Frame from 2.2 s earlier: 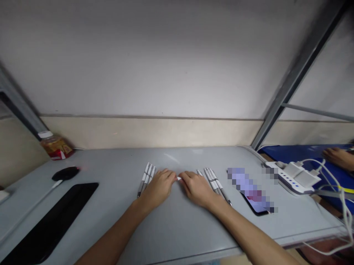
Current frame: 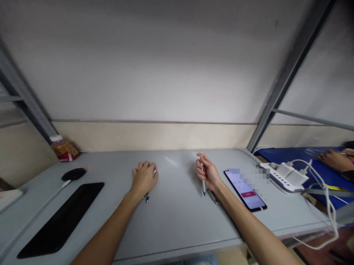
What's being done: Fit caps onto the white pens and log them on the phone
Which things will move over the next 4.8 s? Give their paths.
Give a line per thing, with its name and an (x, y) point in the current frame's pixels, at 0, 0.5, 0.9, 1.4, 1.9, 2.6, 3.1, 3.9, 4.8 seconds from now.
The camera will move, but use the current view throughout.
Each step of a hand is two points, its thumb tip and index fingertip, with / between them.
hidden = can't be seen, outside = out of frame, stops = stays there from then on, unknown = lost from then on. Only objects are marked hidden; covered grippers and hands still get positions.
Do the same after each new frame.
white pen with grey grip: (202, 177) (199, 184) (203, 186) stops
right hand: (200, 157)/(199, 156) (189, 169)/(189, 171) (195, 174)/(195, 169) (199, 172)/(203, 166) (198, 172)/(200, 166) (199, 181)/(200, 166) (200, 181)/(200, 169) (201, 176)/(203, 169) (204, 172)/(203, 172)

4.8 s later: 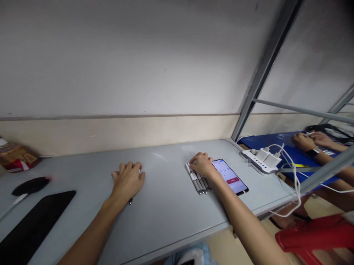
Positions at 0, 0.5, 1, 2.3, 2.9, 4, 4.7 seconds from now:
white pen with grey grip: (192, 178) (192, 177) (191, 178) (194, 179) (190, 170) stops
white pen with grey grip: hidden hidden hidden hidden (142, 177) (166, 176) (165, 174)
left hand: (143, 172)/(141, 171) (144, 171)/(142, 170) (144, 171)/(143, 170) (145, 171)/(143, 171) (144, 174)/(145, 173) (164, 176)/(167, 177) (160, 174)/(160, 181)
right hand: (191, 165)/(191, 165) (190, 165)/(189, 165) (186, 168)/(190, 163) (189, 170)/(188, 166) (185, 170)/(185, 163) (167, 182)/(168, 185) (167, 177)/(169, 176)

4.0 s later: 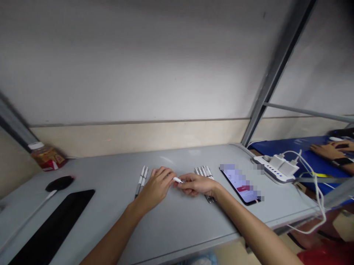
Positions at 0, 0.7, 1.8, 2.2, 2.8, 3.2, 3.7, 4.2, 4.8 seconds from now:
white pen with grey grip: (176, 180) (174, 178) (176, 179) (176, 180) (177, 177) (163, 169) (175, 177) (175, 176) (172, 178)
left hand: (173, 180)/(176, 181) (170, 177)/(169, 184) (172, 179)/(172, 185) (174, 182)/(175, 183) (173, 180)/(177, 178) (166, 171)/(170, 168) (172, 178)/(176, 178) (174, 179)/(174, 177) (172, 179)/(172, 180)
right hand: (177, 186)/(177, 189) (176, 182)/(178, 181) (178, 183)/(176, 180) (180, 181)/(176, 177) (186, 179)/(181, 177) (189, 164)/(185, 164) (182, 177)/(177, 176) stops

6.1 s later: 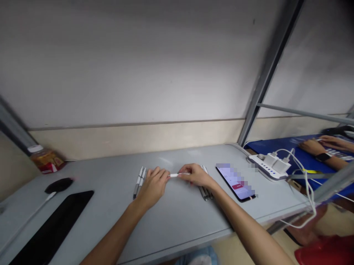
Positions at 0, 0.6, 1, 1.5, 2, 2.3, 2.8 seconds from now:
white pen with grey grip: (173, 175) (195, 170) (196, 172) (196, 171) (195, 171) (194, 170) (189, 171)
left hand: (168, 177)/(169, 178) (164, 177)/(167, 176) (159, 176)/(163, 173) (158, 178)/(163, 177) (158, 179)/(164, 177) (157, 178)/(162, 177) (131, 173)/(133, 170)
right hand: (178, 176)/(179, 176) (193, 155)/(191, 152) (193, 155)/(192, 153) (193, 154)/(191, 154) (192, 155)/(190, 155) (191, 156)/(189, 152) (184, 166)/(180, 162)

